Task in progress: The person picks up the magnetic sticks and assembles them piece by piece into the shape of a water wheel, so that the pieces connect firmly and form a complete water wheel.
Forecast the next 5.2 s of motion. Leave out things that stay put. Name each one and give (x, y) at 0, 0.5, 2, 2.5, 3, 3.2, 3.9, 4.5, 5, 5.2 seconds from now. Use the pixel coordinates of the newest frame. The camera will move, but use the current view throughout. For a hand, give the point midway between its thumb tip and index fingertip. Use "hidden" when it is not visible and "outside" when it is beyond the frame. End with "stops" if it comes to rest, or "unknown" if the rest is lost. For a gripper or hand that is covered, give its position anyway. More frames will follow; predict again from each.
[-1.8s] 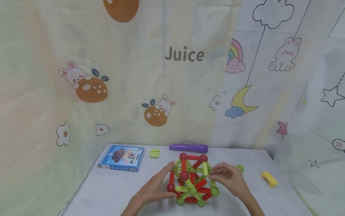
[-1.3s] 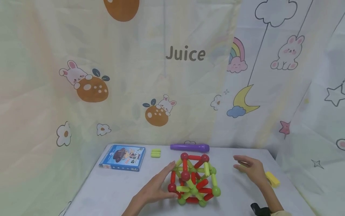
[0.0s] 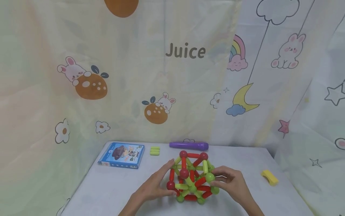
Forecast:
light green magnetic stick: (155, 154) (155, 154) (155, 154) (155, 154) (156, 157) (160, 160) (171, 177) (175, 180) stops
right hand: (212, 178) (210, 177) (218, 180) (220, 187) stops

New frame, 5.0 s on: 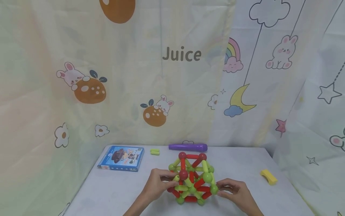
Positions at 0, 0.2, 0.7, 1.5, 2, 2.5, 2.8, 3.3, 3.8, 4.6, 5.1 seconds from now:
light green magnetic stick: (155, 154) (155, 154) (155, 154) (155, 154) (155, 154) (156, 154) (156, 154) (163, 156) (192, 173) (195, 176) (195, 176)
left hand: (180, 181) (181, 181) (184, 177) (184, 174) (170, 164) (154, 153) (154, 156) (162, 158) (190, 173) (194, 177) (195, 178)
right hand: (219, 189) (219, 189) (219, 189) (218, 188) (219, 188) (219, 190) (219, 191) (220, 191) (221, 190) (215, 183) (210, 182)

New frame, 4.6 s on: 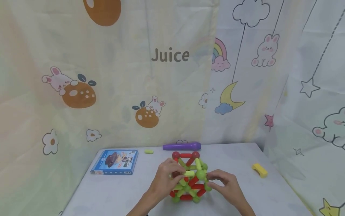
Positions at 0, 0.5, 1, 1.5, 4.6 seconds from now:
left hand: (188, 175) (188, 176) (170, 157) (147, 154) (173, 183)
right hand: (208, 180) (203, 179) (211, 180) (211, 187) outside

